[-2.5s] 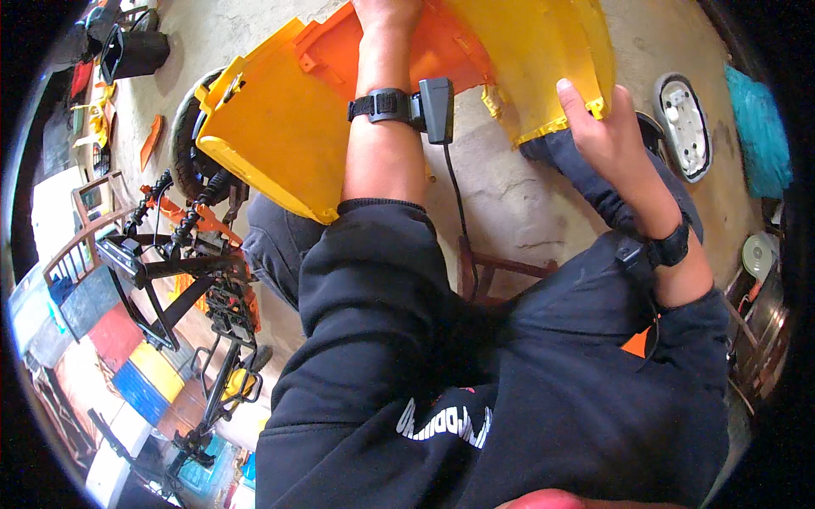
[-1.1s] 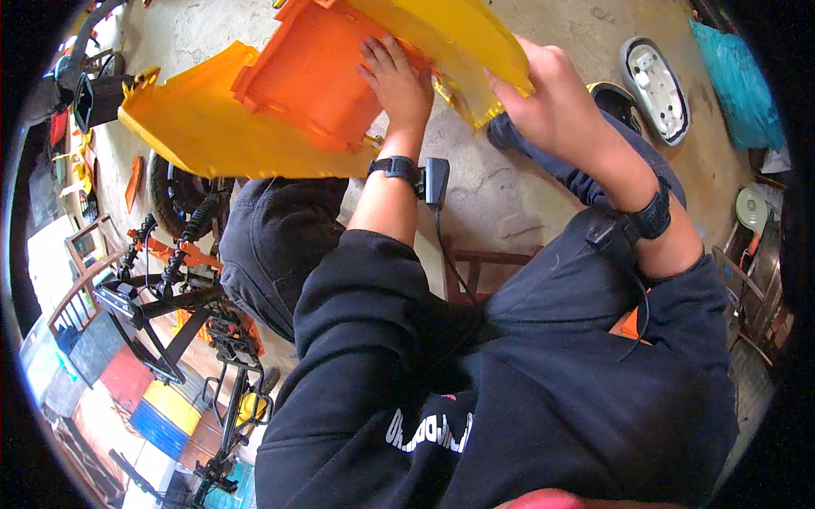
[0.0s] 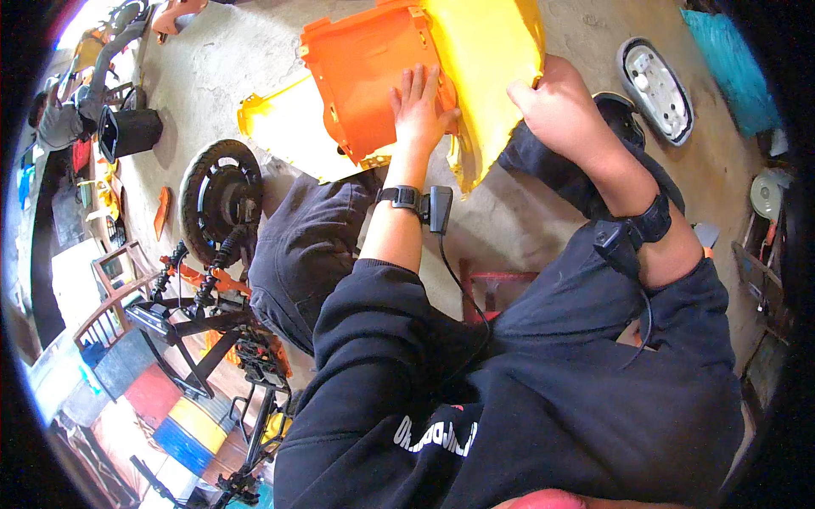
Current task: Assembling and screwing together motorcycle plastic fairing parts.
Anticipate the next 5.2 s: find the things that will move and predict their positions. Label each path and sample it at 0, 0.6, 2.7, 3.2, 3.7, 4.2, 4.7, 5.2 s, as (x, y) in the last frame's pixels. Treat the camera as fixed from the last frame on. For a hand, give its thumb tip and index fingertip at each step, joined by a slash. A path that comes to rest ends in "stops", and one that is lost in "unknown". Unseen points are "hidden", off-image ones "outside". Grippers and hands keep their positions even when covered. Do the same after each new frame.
orange center fairing panel: (369, 76) (365, 88) (322, 29) (265, 4) (318, 14) (350, 20) (311, 88) (339, 131)
yellow side fairing panel: (490, 70) (441, 39) (515, 27) (502, 0) (502, 12) (511, 21) (448, 14) (452, 64)
left hand: (454, 112)/(431, 68) (361, 18)/outside (389, 103)/(342, 87) (384, 65)/(311, 56) (416, 97)/(345, 74) (411, 116)/(376, 113) (423, 82)/(383, 54) (425, 103)/(400, 81)
right hand: (512, 79)/(502, 74) (500, 110)/(484, 77) (596, 14)/(579, 6) outside (496, 110)/(475, 82) (509, 76)/(499, 76) (488, 129)/(483, 122) (488, 156)/(492, 168)

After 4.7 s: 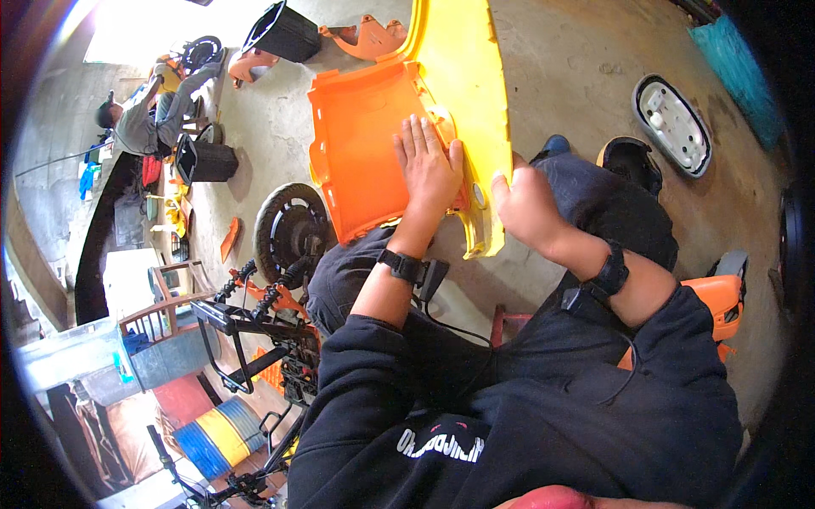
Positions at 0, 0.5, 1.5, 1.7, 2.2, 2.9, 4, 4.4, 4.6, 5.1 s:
orange center fairing panel: (372, 146) (393, 181) (415, 192) (406, 175) (422, 184) (424, 190) (421, 198) (436, 196) (433, 198) (438, 183)
yellow side fairing panel: (465, 89) (470, 128) (441, 104) (428, 85) (354, 110) (386, 98) (484, 89) (480, 94) (475, 100) (460, 95)
left hand: (454, 143)/(424, 121) (458, 160)/(440, 142) (425, 135)/(396, 121) (371, 126)/(321, 115) (360, 128)/(347, 124) (370, 126)/(361, 124) (394, 149)/(376, 128) (405, 147)/(392, 129) (403, 139)/(388, 127) (385, 134)/(344, 118)
right hand: (500, 177)/(498, 172) (499, 198)/(505, 208) (515, 169)/(505, 149) (519, 152)/(508, 128) (522, 152)/(495, 124) (520, 134)/(515, 117) (558, 93)/(563, 82) (552, 102)/(549, 91) (538, 111)/(542, 98) (519, 89)/(519, 82)

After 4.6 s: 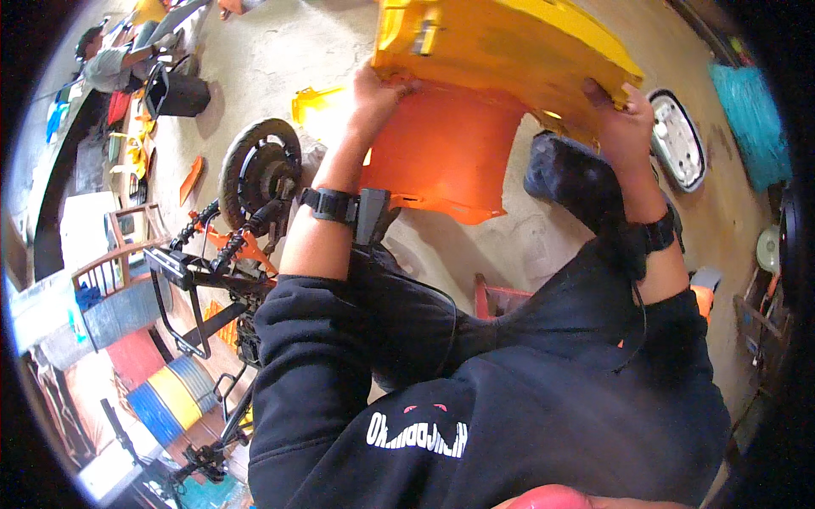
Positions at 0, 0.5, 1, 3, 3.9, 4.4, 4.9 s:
orange center fairing panel: (442, 150) (448, 136) (415, 110) (521, 97) (492, 105) (464, 125) (468, 114)
yellow side fairing panel: (516, 57) (510, 47) (522, 55) (575, 51) (574, 54) (551, 76) (561, 83)
yellow side fairing panel: (321, 112) (321, 112) (321, 112) (364, 106) (351, 106) (357, 94) (366, 109)
left hand: (421, 80)/(404, 65) (400, 72)/(356, 47) (506, 151)/(490, 98) (344, 128)/(344, 125) (329, 135)/(338, 131) (343, 119)/(352, 110) (357, 121)/(366, 111)
right hand: (581, 86)/(585, 76) (574, 60)/(573, 54) (563, 54)/(562, 57) (588, 81)/(584, 59) (594, 76)/(589, 55) (574, 80)/(568, 63) (584, 78)/(580, 62)

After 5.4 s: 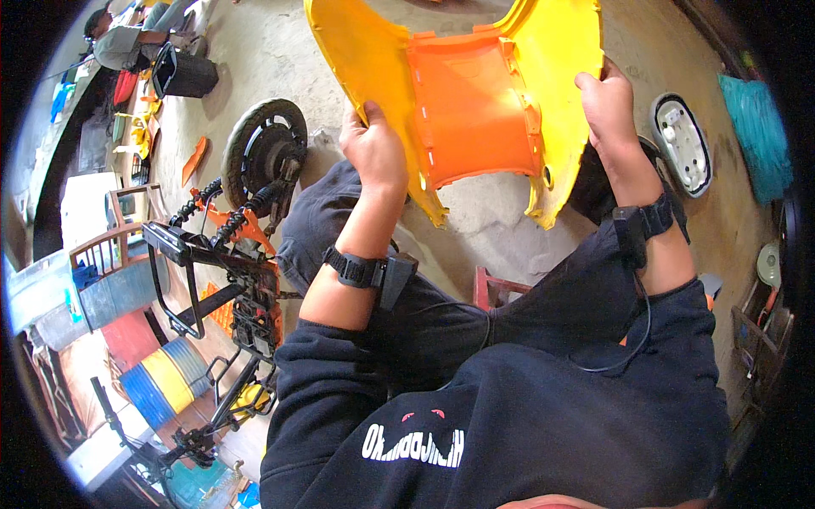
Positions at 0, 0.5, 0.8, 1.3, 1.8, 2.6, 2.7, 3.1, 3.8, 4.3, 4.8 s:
orange center fairing panel: (474, 107) (486, 107) (487, 106) (475, 107) (479, 108) (477, 106) (478, 112) (477, 108) (477, 135) (479, 172) (483, 178)
yellow side fairing panel: (563, 74) (572, 78) (579, 84) (568, 82) (569, 82) (568, 86) (565, 84) (569, 86) (537, 102) (533, 127) (539, 134)
yellow side fairing panel: (376, 79) (382, 81) (352, 86) (378, 77) (383, 69) (392, 76) (387, 79) (397, 68) (401, 91) (425, 126) (432, 127)
left hand: (371, 101)/(376, 91) (361, 98)/(367, 89) (345, 98)/(352, 87) (370, 98)/(376, 89) (375, 98)/(381, 88) (392, 101)/(394, 89) (386, 104)/(385, 89) (399, 104)/(399, 89) (406, 120)/(401, 101) (429, 153)/(424, 137) (436, 152)/(429, 140)
right hand: (583, 76)/(579, 56) (595, 80)/(591, 60) (599, 79)/(596, 60) (588, 72)/(586, 60) (590, 73)/(586, 60) (587, 73)/(585, 57) (586, 73)/(584, 58) (587, 74)/(585, 62) (546, 83)/(547, 70) (544, 135)/(548, 124) (545, 134)/(555, 133)

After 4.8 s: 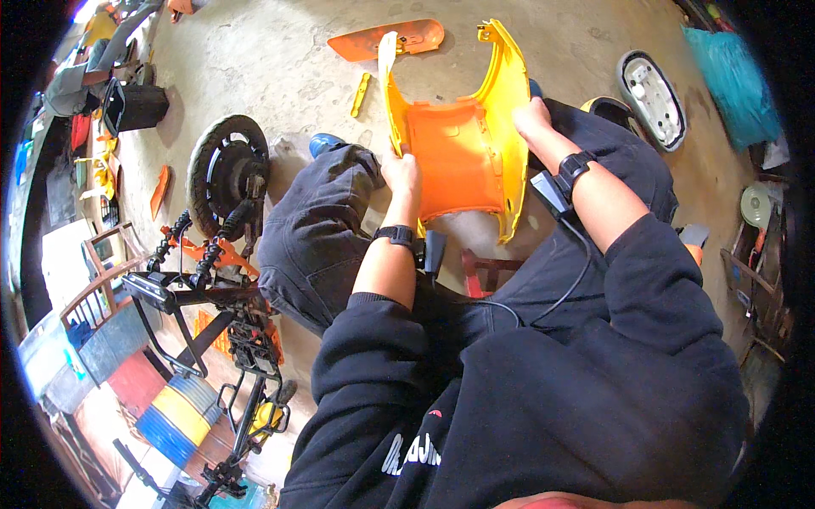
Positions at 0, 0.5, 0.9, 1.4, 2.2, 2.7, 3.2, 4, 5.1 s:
yellow side fairing panel: (507, 108) (508, 109) (508, 115) (512, 109) (519, 115) (518, 115) (518, 119) stops
left hand: (403, 143)/(393, 131) (400, 151)/(395, 134) (393, 148)/(387, 131) (392, 150)/(388, 133) (401, 161)/(398, 136) (407, 166)/(402, 139) (401, 167)/(397, 142) (398, 169)/(397, 145) (408, 155)/(400, 135)
right hand: (514, 108)/(523, 105) (516, 93)/(537, 89) (512, 67)/(538, 53) (522, 63)/(551, 44) (414, 153)/(419, 114) (414, 157)/(415, 115) (408, 166)/(416, 119) (409, 189)/(415, 146) (417, 188)/(416, 154)

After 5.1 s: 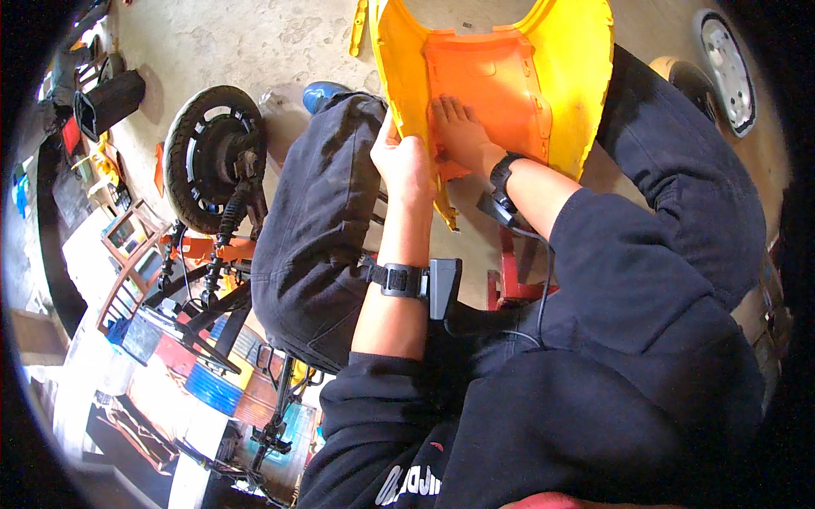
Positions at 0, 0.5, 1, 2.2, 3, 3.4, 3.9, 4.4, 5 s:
yellow side fairing panel: (573, 70) (564, 78) (549, 86) (562, 85) (559, 74) (571, 69) (574, 66) (575, 51) (573, 43)
yellow side fairing panel: (404, 79) (411, 70) (398, 79) (407, 87) (400, 72) (417, 64) (415, 63) (399, 69) (398, 62)
left hand: (424, 124)/(411, 95) (439, 137)/(419, 96) (426, 136)/(433, 130) (420, 156)/(430, 137) (409, 93)/(404, 79) (415, 93)/(418, 68) (411, 92)/(413, 67) (392, 105)/(392, 76) (400, 92)/(390, 67)
right hand: (441, 144)/(438, 102) (436, 159)/(435, 106) (437, 162)/(430, 107) (445, 158)/(446, 103) (439, 90)/(439, 58) (435, 57)/(431, 55) (441, 62)/(440, 49) (496, 51)/(518, 34) (484, 36)/(489, 28)

